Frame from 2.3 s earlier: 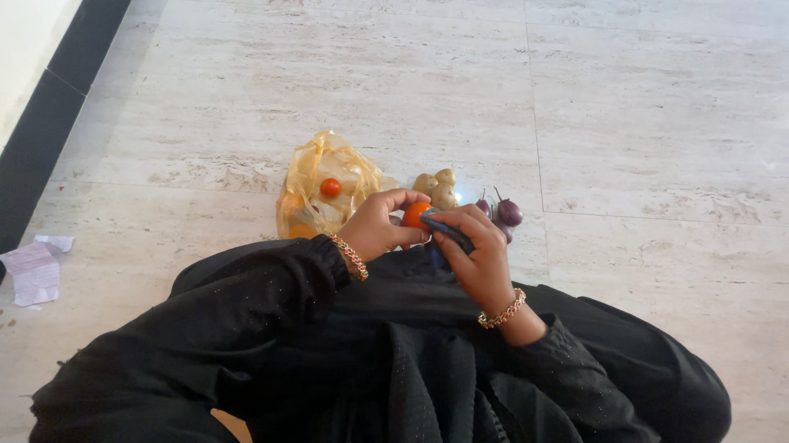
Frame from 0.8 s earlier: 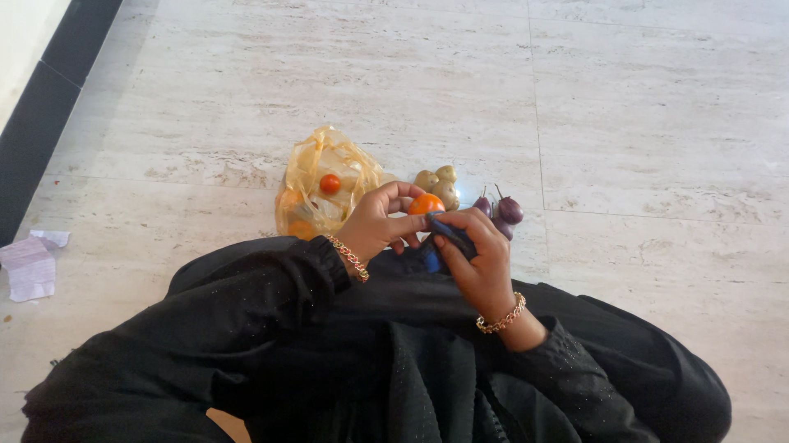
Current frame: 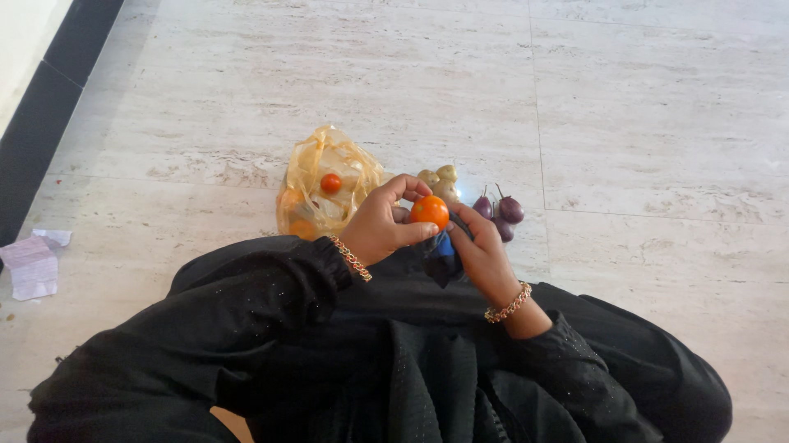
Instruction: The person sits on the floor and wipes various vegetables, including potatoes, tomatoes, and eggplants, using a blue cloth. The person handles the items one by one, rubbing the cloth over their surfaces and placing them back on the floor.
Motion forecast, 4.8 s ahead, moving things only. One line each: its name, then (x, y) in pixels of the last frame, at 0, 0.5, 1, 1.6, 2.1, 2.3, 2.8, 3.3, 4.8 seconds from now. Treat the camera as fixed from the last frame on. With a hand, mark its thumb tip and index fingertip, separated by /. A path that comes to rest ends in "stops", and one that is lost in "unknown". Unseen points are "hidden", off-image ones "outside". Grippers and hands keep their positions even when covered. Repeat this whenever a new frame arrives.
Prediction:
red-orange tomato: (429, 213) (400, 221) (386, 208) (403, 210) (404, 199) (404, 199) (404, 199) (404, 199) hidden
orange tomato: (330, 183) (330, 183) (330, 183) (330, 183) (330, 183) (340, 192) (365, 213) (389, 233) (445, 231)
dark blue cloth: (443, 255) (428, 268) (484, 208) (480, 219) (472, 220) (474, 222) (470, 221) (474, 227) (454, 226)
left hand: (433, 229)/(430, 195) (434, 228)/(432, 187) (416, 214)/(415, 186) (409, 222)/(414, 206) (396, 183)/(401, 179) (363, 165)/(365, 160) (343, 171)/(347, 164) (374, 247)/(386, 227) (441, 237)/(437, 209)
right hand: (445, 224)/(435, 208) (428, 242)/(415, 232) (501, 186)/(492, 178) (495, 200)/(489, 188) (481, 202)/(475, 192) (483, 203)/(478, 192) (475, 205)/(472, 191) (475, 210)/(470, 202) (450, 217)/(438, 203)

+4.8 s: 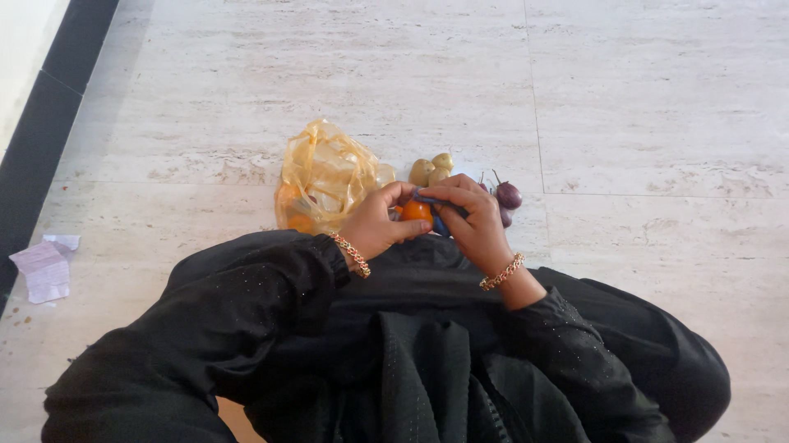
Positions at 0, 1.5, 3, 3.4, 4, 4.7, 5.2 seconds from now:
orange tomato: (415, 215) (410, 192) (408, 189) (417, 201) (416, 199) (417, 197) (412, 206)
left hand: (429, 226)/(425, 198) (421, 203)/(413, 179) (418, 201)/(409, 174) (422, 214)/(421, 184) (423, 214)/(422, 182) (421, 210)/(420, 180) (424, 220)/(424, 191)
right hand: (436, 205)/(424, 192) (442, 201)/(431, 186) (434, 211)/(424, 195) (446, 198)/(436, 183) (445, 197)/(436, 183) (448, 196)/(437, 180) (440, 201)/(429, 188)

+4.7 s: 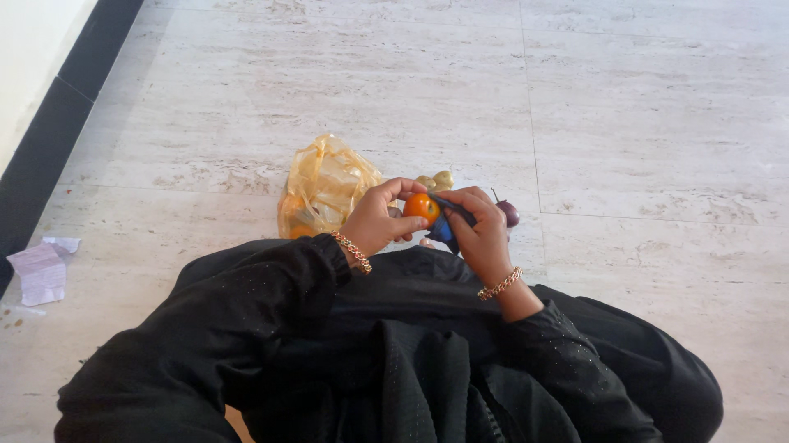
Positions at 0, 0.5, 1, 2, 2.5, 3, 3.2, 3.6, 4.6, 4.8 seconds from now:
orange tomato: (422, 209) (417, 218) (413, 205) (419, 217) (412, 222) (409, 211) (416, 229) (419, 214) stops
dark blue cloth: (448, 223) (441, 227) (435, 227) (446, 226) (437, 230) (431, 229) (438, 230) (438, 223) stops
left hand: (424, 222)/(424, 194) (426, 233)/(426, 205) (421, 216)/(416, 191) (423, 227)/(425, 202) (410, 214)/(420, 205) (404, 211)/(416, 198) (415, 230)/(427, 216) (418, 222)/(423, 199) (426, 225)/(425, 206) (426, 230)/(425, 210)
right hand: (450, 210)/(440, 194) (443, 215)/(433, 202) (438, 221)/(428, 206) (444, 211)/(436, 196) (441, 220)/(429, 204) (436, 223)/(425, 206) (440, 220)/(430, 205) (428, 233)/(429, 192) (437, 224)/(437, 210) (437, 224)/(437, 210)

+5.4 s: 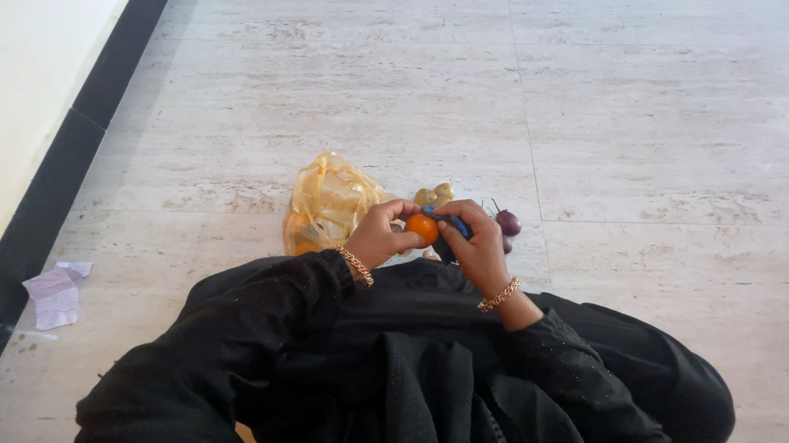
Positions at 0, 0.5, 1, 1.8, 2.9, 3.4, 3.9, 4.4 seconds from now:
orange tomato: (420, 230) (411, 218) (408, 212) (417, 234) (419, 234) (414, 224) (411, 215) (411, 213)
left hand: (424, 241)/(425, 216) (420, 230)/(417, 210) (405, 222)/(412, 199) (426, 246)/(427, 222) (424, 243)/(428, 221) (423, 237)/(422, 210) (415, 231)/(419, 190) (415, 228)/(417, 200)
right hand: (441, 224)/(439, 213) (433, 235)/(433, 222) (429, 243)/(425, 228) (435, 234)/(431, 220) (437, 232)/(433, 218) (436, 234)/(433, 219) (430, 235)/(432, 222) (428, 236)/(430, 223)

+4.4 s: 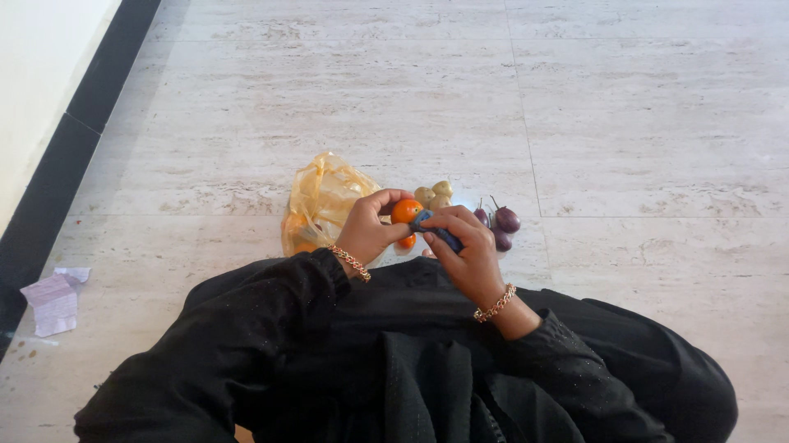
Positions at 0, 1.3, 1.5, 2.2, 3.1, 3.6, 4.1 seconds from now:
orange tomato: (407, 213) (413, 228) (412, 223) (406, 212) (410, 225) (415, 227) (414, 221)
left hand: (411, 227)/(413, 199) (422, 241)/(419, 213) (419, 238)/(416, 209) (408, 224)/(404, 197) (420, 238)/(420, 211) (419, 237)/(420, 208) (424, 230)/(423, 206)
right hand: (425, 235)/(426, 223) (435, 228)/(435, 217) (433, 230)/(433, 217) (426, 237)/(426, 222) (436, 228)/(434, 216) stops

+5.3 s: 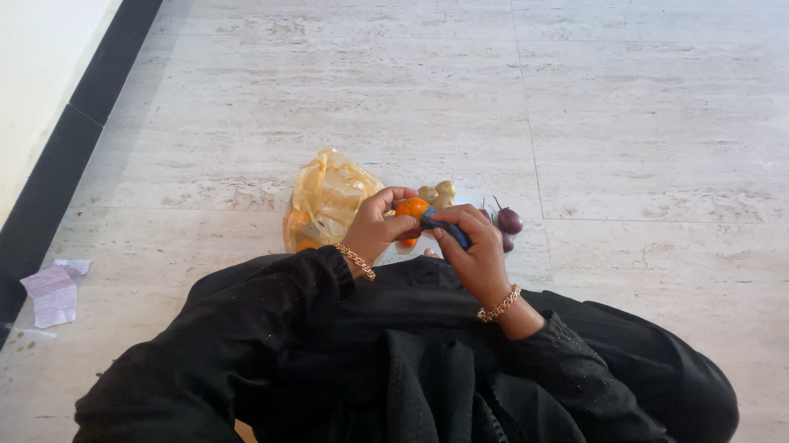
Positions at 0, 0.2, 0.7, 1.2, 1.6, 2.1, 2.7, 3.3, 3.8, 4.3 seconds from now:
orange tomato: (412, 212) (418, 226) (415, 221) (413, 215) (417, 223) (423, 234) (419, 228) (415, 224) (422, 240) (422, 244)
left hand: (416, 219)/(417, 198) (423, 230)/(425, 212) (421, 226)/(425, 209) (422, 225)/(418, 200) (427, 228)/(424, 208) (431, 241)/(433, 219) (431, 236)/(427, 217) (423, 228)/(420, 213) (426, 243)/(431, 218) (429, 242)/(436, 226)

